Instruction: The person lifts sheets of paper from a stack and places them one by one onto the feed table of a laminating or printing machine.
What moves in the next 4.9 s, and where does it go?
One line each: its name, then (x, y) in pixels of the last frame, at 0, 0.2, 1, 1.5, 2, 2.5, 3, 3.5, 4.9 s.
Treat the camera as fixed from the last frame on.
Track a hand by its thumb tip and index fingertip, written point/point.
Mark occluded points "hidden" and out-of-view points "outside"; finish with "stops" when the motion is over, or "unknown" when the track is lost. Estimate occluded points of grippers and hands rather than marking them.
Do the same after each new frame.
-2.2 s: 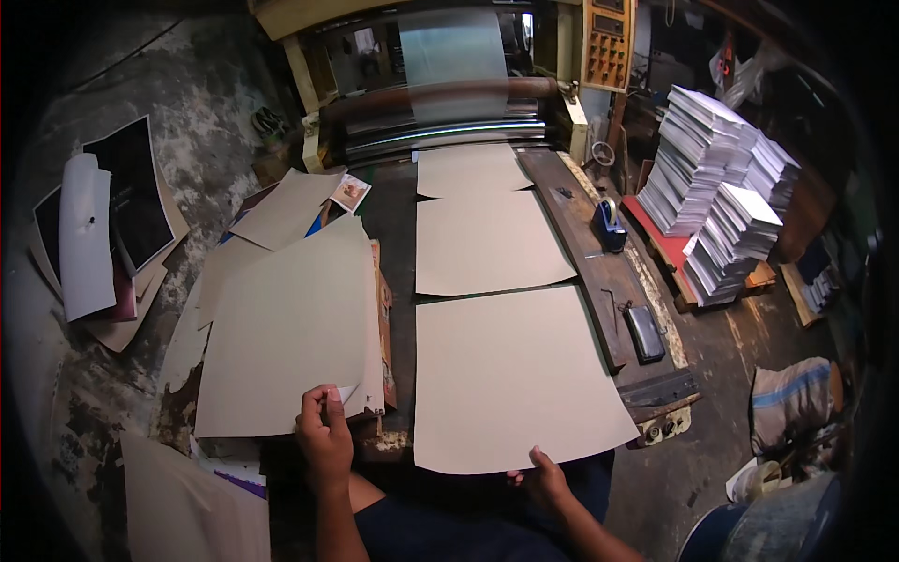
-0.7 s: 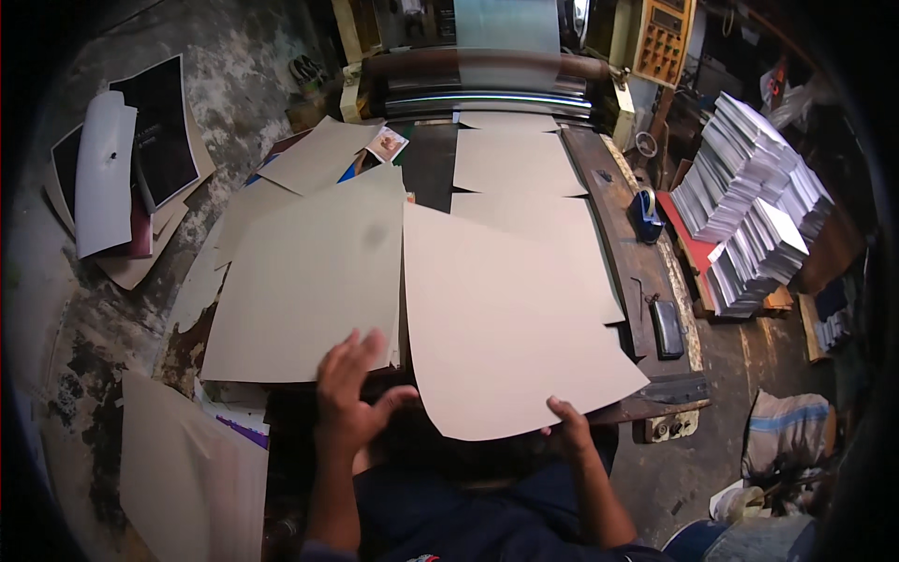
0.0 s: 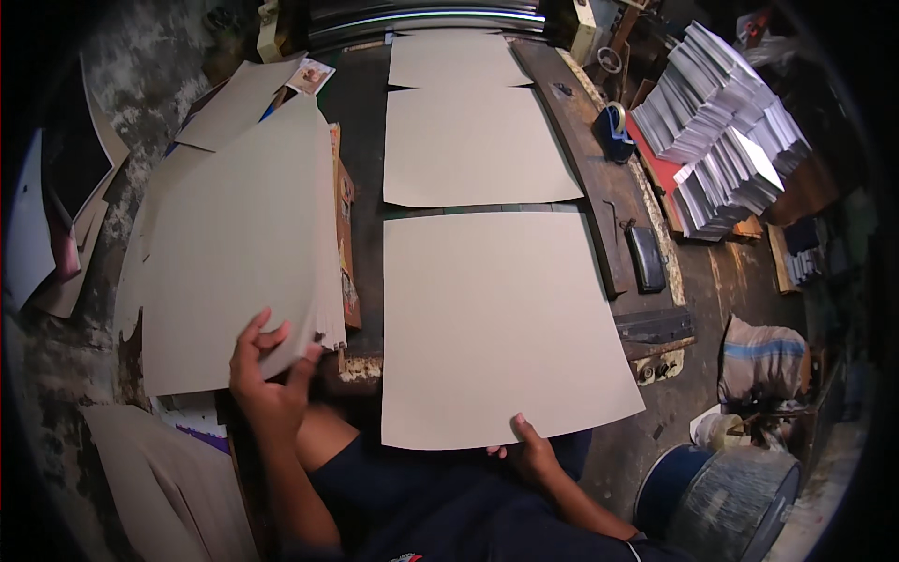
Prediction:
beige paper sheet: (499, 326) (490, 297) (412, 221) (412, 221) (468, 157) (467, 106) stops
beige paper sheet: (242, 260) (219, 255) (177, 264) (226, 284) (200, 257) (220, 231) (485, 270) (489, 228) (476, 56)
beige paper sheet: hidden hidden hidden hidden hidden hidden (155, 272) (188, 262) (507, 331)
left hand: (308, 342)/(268, 314) (314, 343)/(286, 325) (259, 342)/(257, 327) (304, 337)/(289, 332) (292, 350)/(289, 332) (262, 364)/(276, 371) (321, 372)/(289, 320) (270, 320)/(268, 304) (340, 380)/(305, 322)
right hand: (519, 413)/(495, 423) (526, 380)/(500, 389) (337, 137)/(310, 157) (223, 182)/(223, 130) (460, 201)/(472, 181) (500, 264)/(467, 259) (494, 351)/(477, 360) (503, 292)/(480, 301) (501, 385)/(486, 394)

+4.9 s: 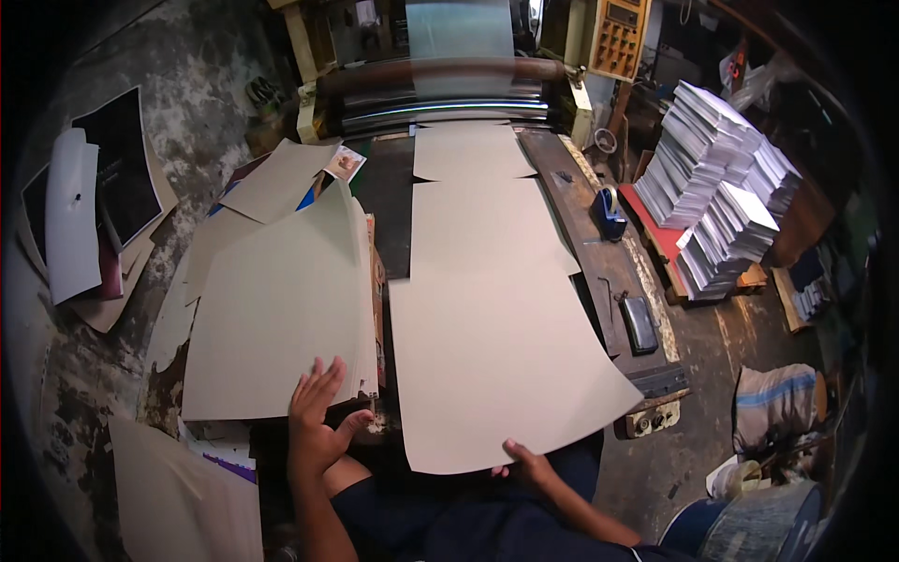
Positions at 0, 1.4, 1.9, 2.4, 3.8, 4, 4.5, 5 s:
beige paper sheet: (499, 372) (472, 161) stops
beige paper sheet: (278, 316) (314, 301) (486, 343) (506, 390) (555, 303) stops
beige paper sheet: hidden hidden (278, 314) (293, 317) (356, 259) (427, 284) (535, 393) (525, 399)
beige paper sheet: hidden hidden hidden hidden hidden hidden (297, 316) (280, 326)
left hand: (375, 416)/(348, 372) (329, 402)/(347, 406) (380, 417)/(343, 367) (345, 397)/(335, 371) (302, 371)/(315, 360) (341, 406)/(353, 396) (340, 400)/(328, 376) (341, 399)/(325, 374)
right hand: (507, 438)/(494, 448) (510, 360)/(489, 359) (514, 421)/(506, 424) (506, 471)/(494, 481) (487, 389)/(474, 374) (493, 379)/(471, 361) (494, 448)/(478, 455) (505, 455)/(486, 464)

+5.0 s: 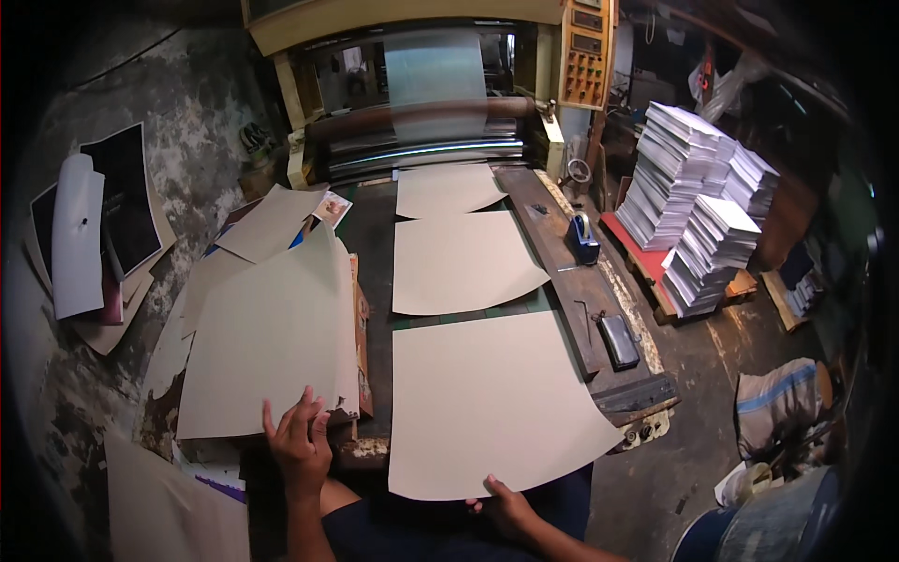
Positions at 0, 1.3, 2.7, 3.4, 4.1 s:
beige paper sheet: (489, 405) (408, 181) stops
beige paper sheet: (267, 344) (415, 354) (480, 384) (421, 239) (421, 239)
beige paper sheet: hidden (238, 353) (263, 351) (302, 339) (463, 399)
left hand: (323, 415)/(308, 390) (383, 466)/(384, 461) (302, 383)/(311, 382) (341, 432)/(347, 421) (331, 550)/(335, 542)
right hand: (489, 476)/(472, 486) (504, 408)/(481, 405) (495, 442)/(473, 453) (507, 419)/(491, 410) (500, 468)/(489, 479)

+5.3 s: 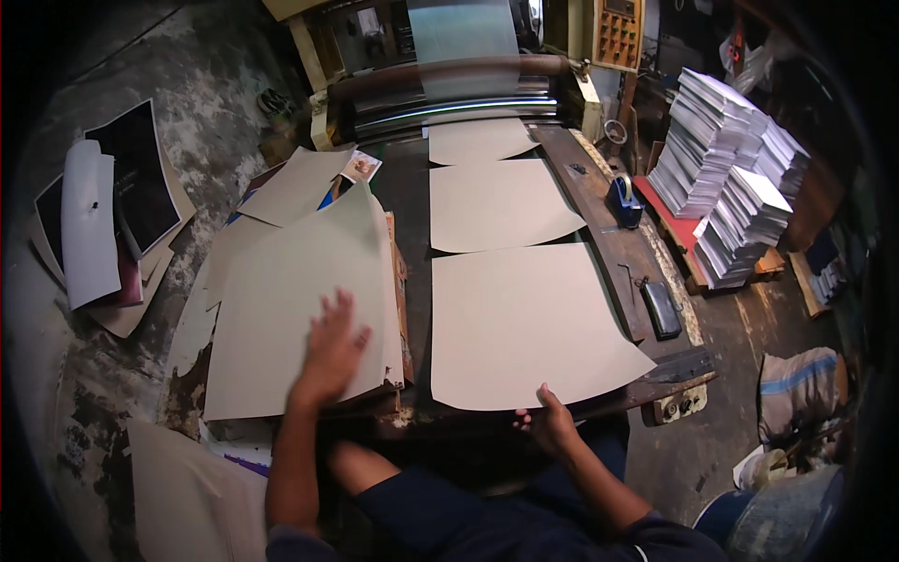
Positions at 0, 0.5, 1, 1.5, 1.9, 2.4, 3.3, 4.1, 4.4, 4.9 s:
beige paper sheet: (524, 326) (525, 292) (495, 219) stops
beige paper sheet: (298, 309) (301, 311) (447, 295) (538, 370) (539, 379) (527, 330) (475, 150) stops
beige paper sheet: hidden hidden (261, 327) (261, 327) (306, 307) (285, 311) (535, 370) (543, 378) (513, 357) (499, 339)
beige paper sheet: hidden hidden hidden hidden hidden hidden (304, 311) (315, 306) (298, 316) (280, 329)
left hand: (377, 340)/(364, 305) (343, 367)/(353, 373) (422, 434)/(430, 425) (391, 400)/(369, 360) (363, 372)/(363, 364) (315, 369)/(335, 360) (390, 388)/(372, 361) (379, 384)/(367, 367) (369, 369)/(367, 366) (346, 366)/(356, 362)
right hand: (547, 384)/(528, 393) (545, 357)/(530, 361) (578, 368)/(539, 359) (548, 447)/(536, 455) (554, 457)/(535, 464) (559, 418)/(547, 411) (563, 443)/(553, 450) (560, 465)/(542, 470) (570, 425)/(554, 428) (570, 407)/(565, 397)

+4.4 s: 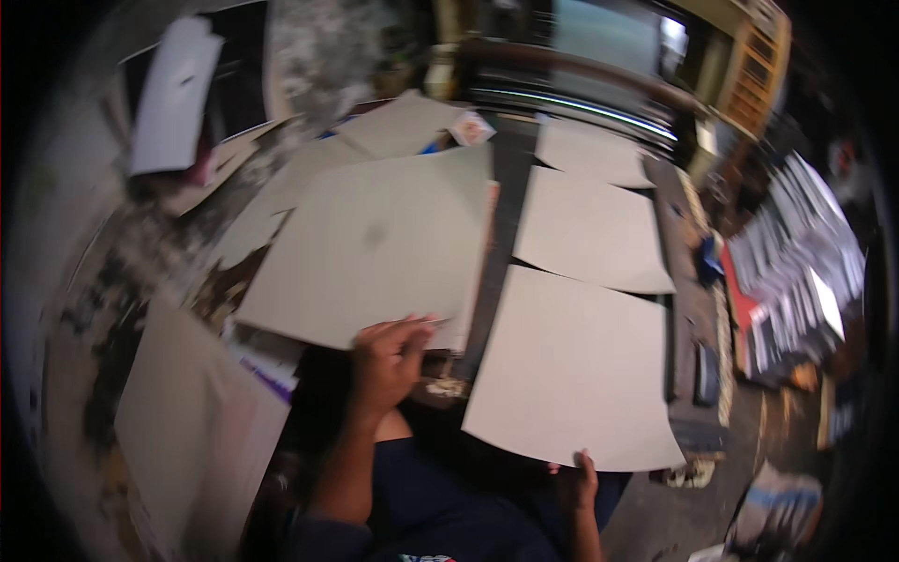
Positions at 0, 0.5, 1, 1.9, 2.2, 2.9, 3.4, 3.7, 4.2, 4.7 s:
beige paper sheet: (576, 368) (572, 337) (613, 140) stops
beige paper sheet: (372, 253) (347, 259) (473, 283) (574, 425) (578, 410) (570, 339) (616, 324) (616, 324) (600, 261) (600, 241)
beige paper sheet: hidden hidden (341, 256) (341, 256) (413, 251) (315, 257) (507, 250) (633, 362) (592, 418) (603, 394)
left hand: (429, 331)/(426, 326) (407, 320)/(415, 319) (477, 406)/(479, 408) (460, 381)/(450, 306) (444, 359)/(440, 310) (428, 302)/(434, 305) (454, 383)/(454, 394) (490, 467)/(492, 444) (554, 270)/(522, 260) (544, 238)/(522, 234)
right hand: (585, 449)/(568, 446) (591, 431)/(588, 420) (626, 419)/(603, 388) (545, 501)/(526, 501) (548, 491)/(526, 491) (592, 434)/(580, 424) (601, 430)/(587, 404) (596, 447)/(582, 432) (547, 496)/(527, 498) (537, 494)/(518, 498)

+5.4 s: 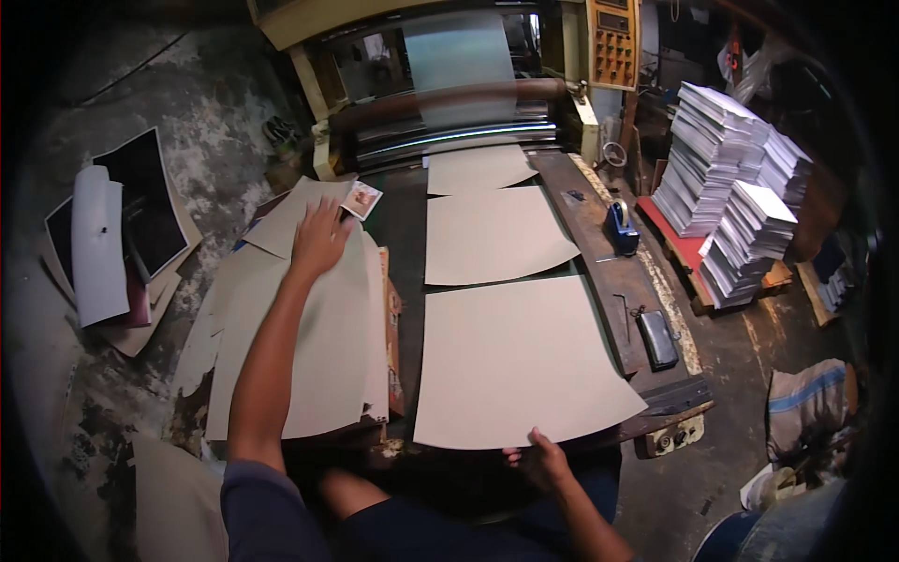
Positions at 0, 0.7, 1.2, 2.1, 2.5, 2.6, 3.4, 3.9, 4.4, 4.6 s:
beige paper sheet: (517, 362) (502, 322) (454, 230) stops
beige paper sheet: (302, 337) (290, 347) (366, 350) (511, 413) (503, 371) (505, 361) (480, 297) stops
beige paper sheet: hidden hidden (227, 399) (288, 381) (291, 376) (295, 371) (466, 401) (517, 432) (513, 419) (512, 412)
beige paper sheet: hidden hidden hidden hidden hidden hidden hidden (460, 526) (630, 462) (683, 429)
left hand: (350, 229)/(335, 201) (361, 438)/(358, 406) (375, 480)/(385, 480) (358, 432)/(351, 415) (344, 423)/(346, 418) (326, 417)/(336, 413) (434, 497)/(443, 498) (416, 481)/(435, 490) (398, 474)/(424, 485) (398, 473)/(425, 483)
right hand: (534, 427)/(514, 437) (537, 377)/(533, 379) (547, 396)/(517, 378) (537, 470)/(521, 477) (538, 415)/(527, 425) (537, 409)/(521, 416) (574, 448)/(549, 452) (547, 535)/(532, 519) (530, 491)/(523, 489) (540, 467)/(530, 465)

